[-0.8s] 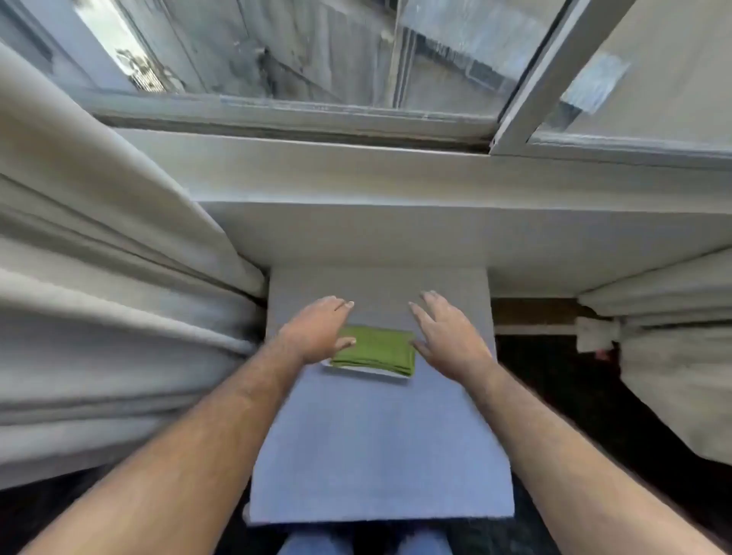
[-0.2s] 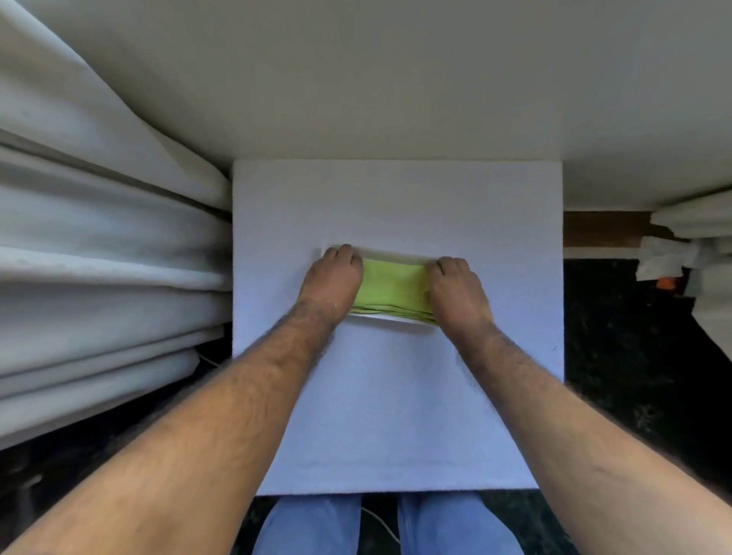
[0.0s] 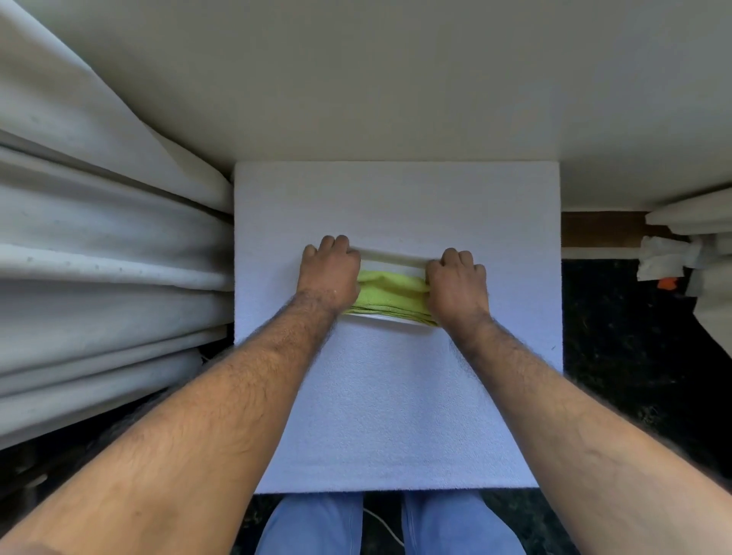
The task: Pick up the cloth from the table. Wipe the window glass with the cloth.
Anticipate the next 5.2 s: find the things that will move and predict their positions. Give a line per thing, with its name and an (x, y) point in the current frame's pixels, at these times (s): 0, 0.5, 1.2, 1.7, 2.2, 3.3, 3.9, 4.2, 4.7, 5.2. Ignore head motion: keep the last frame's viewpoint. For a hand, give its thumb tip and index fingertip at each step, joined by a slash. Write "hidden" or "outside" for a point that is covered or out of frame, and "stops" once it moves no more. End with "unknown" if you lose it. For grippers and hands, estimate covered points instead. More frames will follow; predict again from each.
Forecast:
folded green cloth: (392, 296) (410, 157) hidden hidden hidden hidden hidden hidden hidden hidden
left hand: (344, 279)/(347, 264) (314, 156)/(327, 132) unknown
right hand: (447, 289)/(437, 276) (519, 134)/(516, 136) unknown

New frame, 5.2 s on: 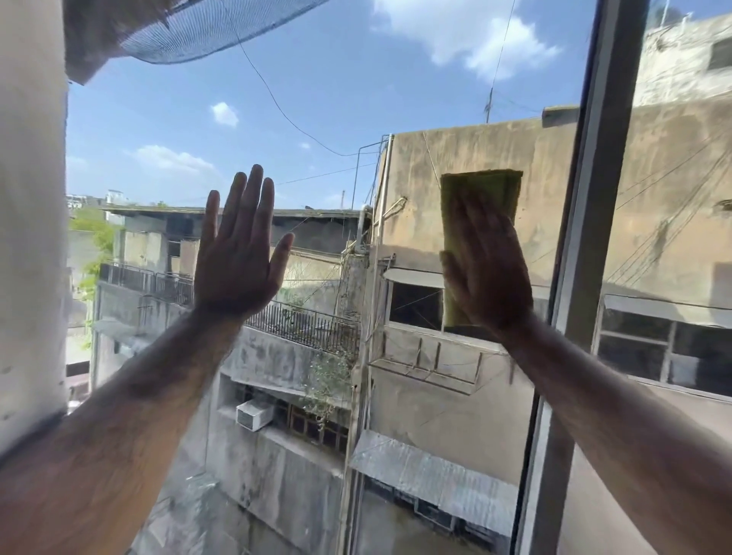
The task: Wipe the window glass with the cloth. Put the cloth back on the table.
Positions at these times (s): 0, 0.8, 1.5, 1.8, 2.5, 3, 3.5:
folded green cloth: (480, 252) (358, 272) (379, 278) (412, 256) outside outside outside
left hand: (286, 230)/(260, 177) (290, 224)/(274, 193) (337, 219)/(341, 210) (356, 192)/(359, 192) outside outside outside
right hand: (451, 245)/(466, 196) (347, 280)/(332, 245) (371, 294)/(433, 220) (422, 295)/(430, 295) outside outside outside

